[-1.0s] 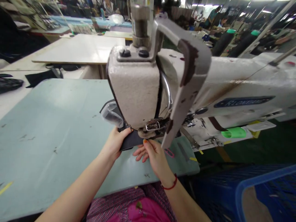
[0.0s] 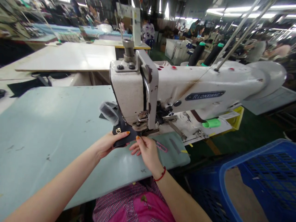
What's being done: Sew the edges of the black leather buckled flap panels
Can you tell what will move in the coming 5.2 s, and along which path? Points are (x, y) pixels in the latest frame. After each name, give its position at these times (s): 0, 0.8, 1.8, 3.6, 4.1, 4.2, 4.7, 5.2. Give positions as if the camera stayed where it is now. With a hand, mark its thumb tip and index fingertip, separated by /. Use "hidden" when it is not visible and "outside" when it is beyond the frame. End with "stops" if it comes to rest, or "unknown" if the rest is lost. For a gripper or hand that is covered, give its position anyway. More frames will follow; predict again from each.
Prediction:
black leather flap panel with wrapped handle: (123, 129) (122, 131) (116, 129) (109, 149) (109, 149) (109, 149) (108, 147) (104, 150)
pink thread snips: (160, 146) (160, 146) (160, 146) (128, 139) (156, 151) (162, 151) (160, 140) (160, 140)
right hand: (137, 135)/(133, 145) (136, 133)/(129, 145) (135, 133)/(134, 147) (131, 142)/(133, 140) (155, 151)/(153, 149) (161, 151)/(159, 148) (141, 141)/(142, 149) (140, 143)/(145, 152)

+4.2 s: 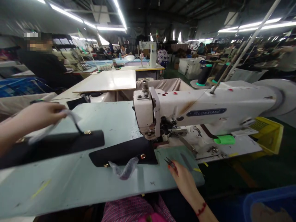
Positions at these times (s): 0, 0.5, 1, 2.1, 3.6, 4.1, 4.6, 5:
black leather flap panel with wrapped handle: (124, 154) (124, 152) (122, 154) (125, 151) (123, 151) (125, 151) stops
pink thread snips: (171, 163) (167, 150) stops
right hand: (171, 165)/(169, 162) (151, 151)/(152, 159) (150, 152)/(155, 163) (152, 159)/(150, 169) (151, 155)/(151, 168) (149, 145)/(149, 158) (149, 142)/(148, 155) (149, 142)/(149, 154)

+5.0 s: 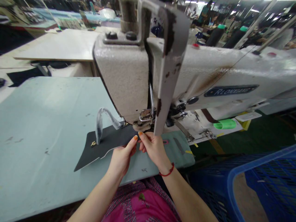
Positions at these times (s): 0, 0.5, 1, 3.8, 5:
black leather flap panel with wrapped handle: (107, 143) (110, 142) (108, 144) (134, 188) (140, 180)
left hand: (136, 136)/(133, 148) (136, 134)/(131, 148) (138, 134)/(137, 141) (141, 130)/(138, 127) (137, 155)/(133, 151)
right hand: (139, 131)/(140, 144) (141, 134)/(141, 144) (141, 134)/(143, 144) (136, 138)/(136, 146) (146, 168)/(142, 173)

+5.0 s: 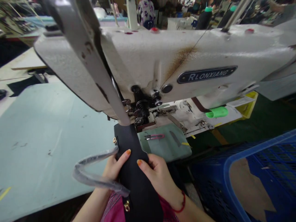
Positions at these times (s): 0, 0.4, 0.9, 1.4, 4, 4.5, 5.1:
black leather flap panel with wrapped handle: (135, 173) (134, 169) (131, 163) (128, 154) (108, 141) (115, 141) (124, 141)
left hand: (131, 150)/(129, 147) (131, 147)/(130, 143) (128, 136)/(128, 133) (125, 126)/(126, 123) unknown
right hand: (139, 161)/(136, 166) (138, 158)/(139, 167) (132, 145)/(134, 153) (129, 133)/(132, 141) (131, 125)/(128, 136) (126, 133)/(124, 142) (131, 133)/(140, 142)

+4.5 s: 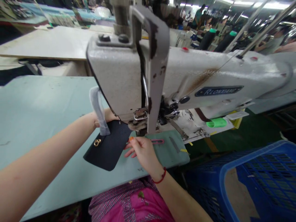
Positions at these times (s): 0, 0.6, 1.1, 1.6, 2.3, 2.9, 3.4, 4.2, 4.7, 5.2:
black leather flap panel with wrapped handle: (118, 145) (126, 145) (124, 141) (123, 140) (124, 138) (125, 139) (128, 143) (127, 141) (126, 136) (123, 138)
right hand: (129, 137)/(125, 146) (135, 137)/(144, 147) (133, 140)/(138, 152) (133, 137)/(135, 148) (134, 136)/(139, 147) (134, 135)/(133, 141) (143, 130)/(147, 134) (142, 130)/(145, 134) (142, 134)/(144, 144) (138, 136)/(137, 146)

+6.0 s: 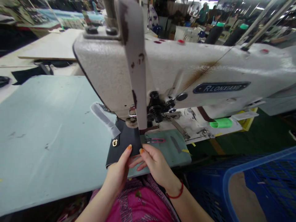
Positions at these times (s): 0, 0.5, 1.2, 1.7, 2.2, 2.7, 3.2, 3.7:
black leather flap panel with wrapped handle: (124, 139) (123, 140) (123, 137) (117, 132) (112, 127) (108, 130) (106, 141) (108, 140)
left hand: (130, 146)/(134, 142) (132, 147)/(131, 159) (133, 143)/(132, 151) (132, 132)/(133, 135) (132, 124)/(131, 127) (130, 124)/(130, 127) (133, 138)/(138, 141) (105, 148)/(110, 128)
right hand: (139, 149)/(131, 150) (139, 150)/(138, 161) (139, 142)/(137, 153) (137, 132)/(134, 143) (138, 134)/(133, 143) (138, 139)/(135, 148) (142, 135)/(140, 141) (130, 132)/(135, 145)

